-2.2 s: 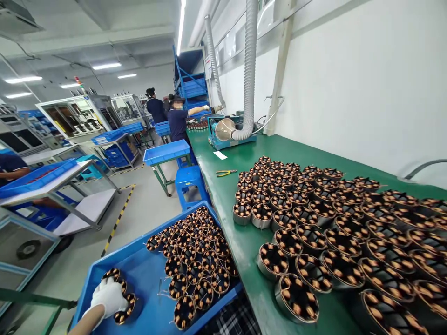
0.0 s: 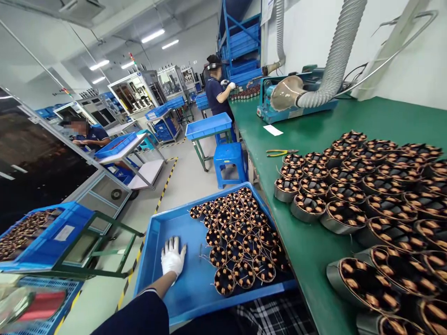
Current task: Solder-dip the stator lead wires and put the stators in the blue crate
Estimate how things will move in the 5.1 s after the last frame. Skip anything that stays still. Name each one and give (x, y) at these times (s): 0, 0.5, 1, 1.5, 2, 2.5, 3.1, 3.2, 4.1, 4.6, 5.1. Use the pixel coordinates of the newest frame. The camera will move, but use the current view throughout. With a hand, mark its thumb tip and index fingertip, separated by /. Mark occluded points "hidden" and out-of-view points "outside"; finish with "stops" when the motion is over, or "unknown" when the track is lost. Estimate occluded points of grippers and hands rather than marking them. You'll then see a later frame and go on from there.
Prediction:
copper-wound stator: (383, 327) (383, 327) (383, 327) outside hidden hidden hidden hidden hidden hidden hidden
left hand: (183, 244)/(177, 236) (198, 234)/(191, 227) (374, 313)/(381, 323) outside unknown

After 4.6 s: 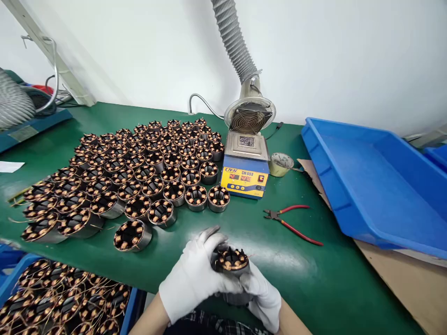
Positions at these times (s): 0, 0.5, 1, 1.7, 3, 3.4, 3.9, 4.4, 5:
copper-wound stator: (231, 270) (231, 271) (233, 267) (239, 265) (232, 258) (220, 265) (221, 264) (223, 266) (222, 270)
left hand: (236, 290)/(229, 246) (213, 239)/(208, 248) (201, 215)/(205, 220) (209, 221)/(233, 237) (193, 220)/(194, 219) (238, 238)/(242, 242) (217, 239)/(218, 243) (214, 239)/(216, 241) (219, 244)/(219, 228)
right hand: (242, 275)/(217, 248) (238, 267)/(218, 249) (240, 260)/(219, 251) (246, 248)/(221, 255) (219, 269)/(228, 235) (204, 270)/(235, 234) (202, 273)/(229, 233) (205, 274)/(233, 232) (206, 277)/(230, 235)

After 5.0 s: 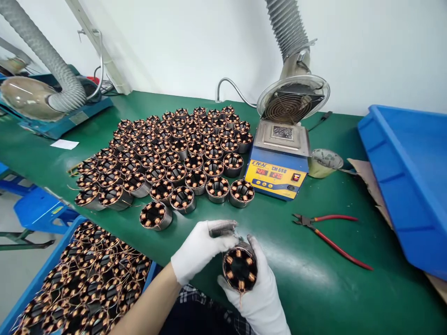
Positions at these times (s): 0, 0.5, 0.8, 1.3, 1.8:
left hand: (240, 241)/(240, 225) (240, 239)/(235, 228) (250, 235)/(246, 239) (237, 245)/(236, 255) (245, 253)/(247, 242)
right hand: (221, 270)/(252, 235) (221, 269)/(251, 232) (222, 267)/(252, 232) (222, 269)/(244, 243) (225, 269)/(258, 234)

